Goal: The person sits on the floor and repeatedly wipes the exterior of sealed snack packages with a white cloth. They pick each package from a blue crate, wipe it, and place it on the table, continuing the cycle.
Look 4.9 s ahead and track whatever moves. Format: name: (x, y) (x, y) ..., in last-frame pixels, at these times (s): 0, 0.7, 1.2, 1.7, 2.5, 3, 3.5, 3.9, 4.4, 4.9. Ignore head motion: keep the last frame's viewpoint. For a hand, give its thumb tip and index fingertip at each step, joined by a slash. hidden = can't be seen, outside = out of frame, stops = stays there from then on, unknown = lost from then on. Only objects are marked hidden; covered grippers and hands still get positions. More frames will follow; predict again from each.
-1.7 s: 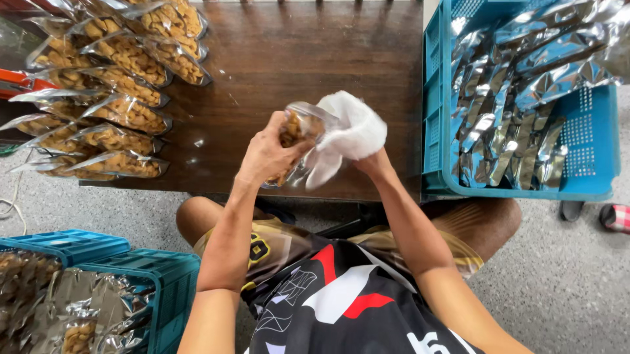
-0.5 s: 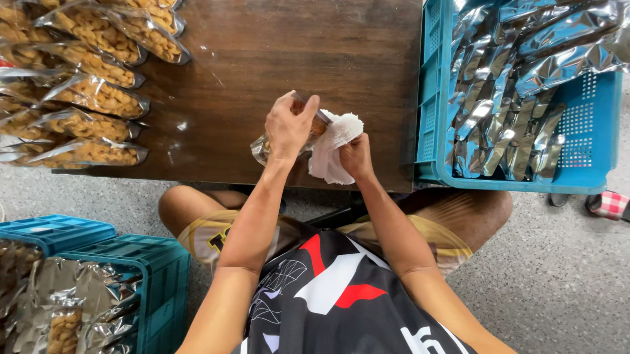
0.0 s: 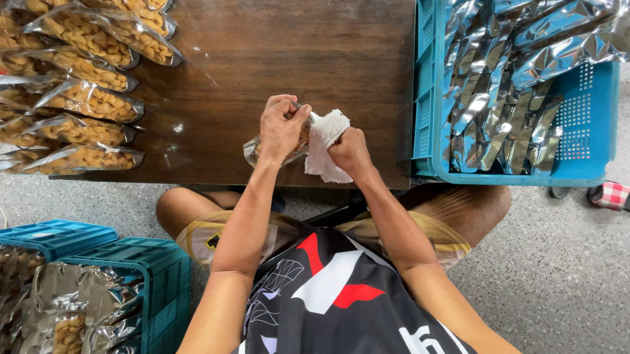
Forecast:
white cloth: (325, 146) (330, 151) (320, 139) (270, 119) (416, 116) (532, 146) (537, 140) (532, 128) (358, 105) (335, 111)
silver and clear snack pouch: (287, 138) (282, 138) (276, 129) (212, 120) (138, 61) stops
silver and clear snack pouch: (563, 57) (563, 57) (563, 57) (563, 57) (563, 57) (563, 57) (544, 68) (505, 46) (308, 101) (298, 94)
left hand: (308, 107)/(299, 117) (313, 114)/(302, 117) (298, 128)/(279, 119) (241, 118)/(199, 114) (187, 79)/(180, 83) (589, 39)/(585, 35) (568, 44)/(578, 34) (534, 64)/(555, 30) (318, 118)/(320, 91) (308, 127)/(312, 110)
right hand: (323, 136)/(325, 132) (330, 131)/(326, 125) (323, 127)/(318, 118) (273, 125)/(266, 119) (440, 106)/(424, 88) (542, 117)/(555, 105) (514, 123)/(532, 110) (464, 125)/(490, 96) (308, 129)/(312, 93) (297, 142)/(298, 108)

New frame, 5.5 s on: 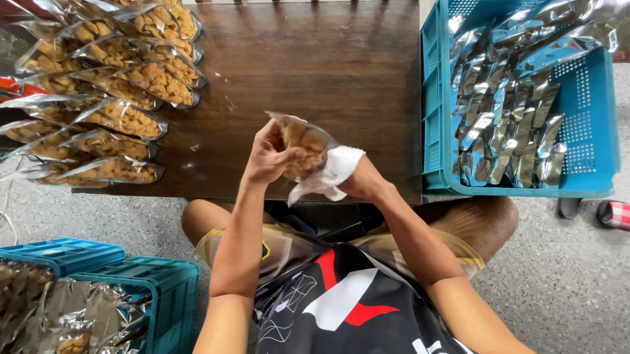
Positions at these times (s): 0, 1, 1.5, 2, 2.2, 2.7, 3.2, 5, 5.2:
white cloth: (330, 172) (346, 145) (333, 142) (326, 146) (333, 150) (331, 145) (292, 130) (504, 142) (520, 124)
silver and clear snack pouch: (303, 146) (311, 138) (301, 140) (284, 147) (290, 147) (285, 142) (251, 139) (169, 94) (169, 94)
silver and clear snack pouch: hidden hidden hidden hidden hidden hidden hidden (539, 47) (509, 53)
left hand: (307, 150)/(302, 119) (323, 145)/(304, 134) (314, 122)/(311, 125) (319, 123)/(308, 134) (326, 133)/(314, 138) (322, 128)/(313, 134) (269, 151)/(236, 133) (527, 52)/(529, 46) unknown
right hand: (319, 181)/(316, 164) (337, 137)/(335, 132) (333, 147)/(330, 142) (324, 140)/(328, 141) (327, 133)/(331, 136) (326, 128)/(329, 131) (282, 135)/(284, 135) (487, 127)/(500, 119) (489, 128)/(503, 120)

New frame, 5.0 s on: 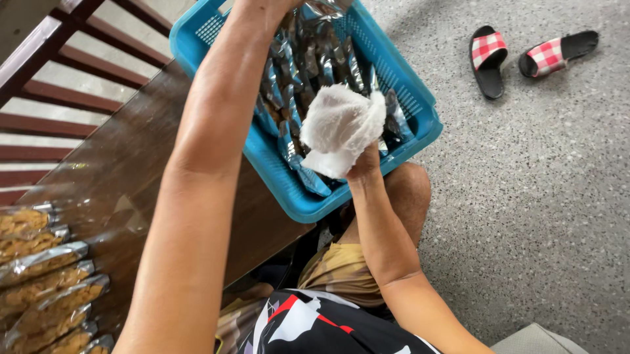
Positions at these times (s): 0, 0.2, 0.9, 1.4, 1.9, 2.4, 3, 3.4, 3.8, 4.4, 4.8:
white cloth: (342, 128) (338, 107) (196, 227) (178, 232) (161, 241) (182, 231) (191, 244) (191, 237) (202, 241) (201, 233) (228, 217)
silver and clear snack pouch: (320, 10) (289, 47) (142, 224) (157, 251) (132, 258) (138, 271) (151, 263) (143, 267) (124, 277) (164, 263) (177, 242)
right hand: (315, 128)/(324, 111) (315, 130)/(323, 113) (183, 249)/(176, 225) (170, 271)/(160, 247) (149, 287)/(131, 263) (163, 262)/(151, 235) (174, 276)/(160, 256) (169, 267)/(156, 249) (184, 264)/(172, 250) (179, 247)/(169, 234) (211, 219)/(204, 210)

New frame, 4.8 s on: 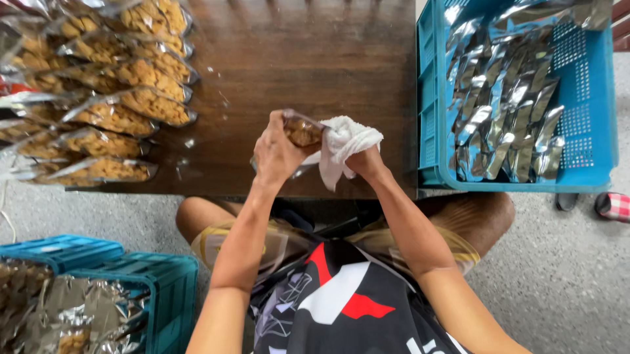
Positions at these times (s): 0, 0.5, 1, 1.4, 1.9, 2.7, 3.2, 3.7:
white cloth: (345, 146) (345, 140) (340, 148) (348, 136) (348, 140) (340, 129) (334, 132) (357, 128)
silver and clear snack pouch: (298, 135) (308, 125) (309, 131) (297, 135) (297, 140) (284, 148) (280, 142) (159, 125)
left hand: (320, 139)/(287, 112) (307, 110)/(303, 115) (309, 107)/(309, 108) (326, 118)/(322, 119) (319, 116)/(315, 119) (311, 119)/(308, 120) (295, 114)/(293, 118) (125, 131)/(135, 127)
right hand: (328, 137)/(328, 125) (335, 141)/(336, 128) (319, 145)/(320, 124) (336, 133)/(336, 128) (334, 134)/(330, 129) (325, 130)/(324, 130) (320, 125)/(318, 124) (375, 112)/(366, 102)

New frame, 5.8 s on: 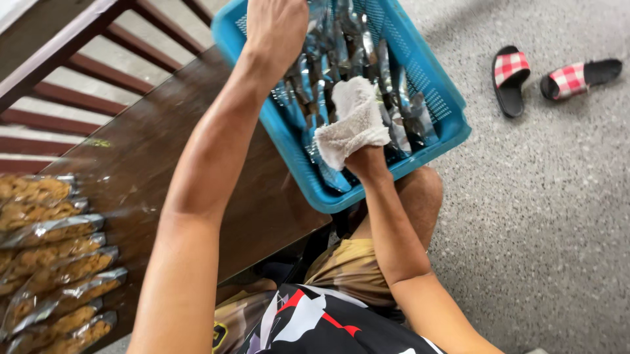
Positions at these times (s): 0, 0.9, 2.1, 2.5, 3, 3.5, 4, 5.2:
white cloth: (352, 123) (153, 265) (218, 239) (206, 229) (203, 226) (209, 219) (214, 225) (212, 224)
silver and clear snack pouch: (315, 20) (79, 309) (71, 338) (114, 312) (140, 317) (147, 273) (146, 275) (133, 288)
left hand: (291, 21)/(294, 19) (146, 272)/(152, 277) (146, 303)/(105, 252) (175, 265)/(142, 253) (196, 275)/(177, 252) (174, 235)/(158, 223) (170, 222)/(175, 221) (189, 230)/(189, 233)
right hand: (333, 117)/(345, 96) (117, 295)/(103, 252) (202, 281)/(181, 256) (189, 254)/(178, 230) (198, 243)/(188, 233) (193, 222)/(187, 218) (202, 236)/(193, 223) (206, 230)/(208, 228)

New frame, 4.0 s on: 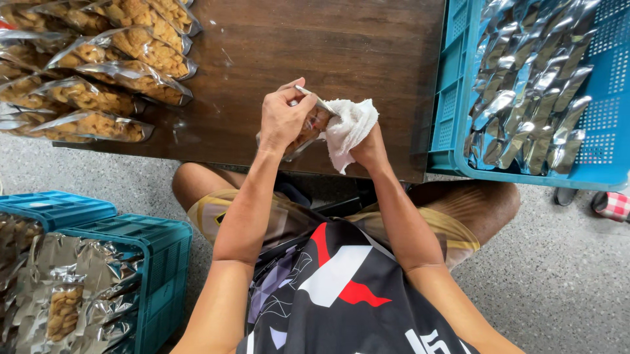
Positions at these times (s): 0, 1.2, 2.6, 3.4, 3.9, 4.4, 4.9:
white cloth: (349, 128) (342, 125) (247, 121) (444, 124) (601, 162) (566, 149) (461, 105)
silver and clear snack pouch: (303, 126) (290, 129) (197, 129) (159, 108) stops
silver and clear snack pouch: hidden hidden hidden hidden (444, 120) (474, 111) (403, 66)
left hand: (314, 95)/(313, 98) (324, 115)/(321, 118) (238, 142)/(189, 121) (297, 115)/(295, 108) (455, 93)/(466, 98) (469, 89)/(470, 88) (393, 62)/(381, 80)
right hand: (331, 129)/(331, 112) (332, 126)/(334, 126) (243, 138)/(233, 130) (474, 99)/(468, 79) outside (557, 93)/(566, 81) (510, 104)/(532, 87)

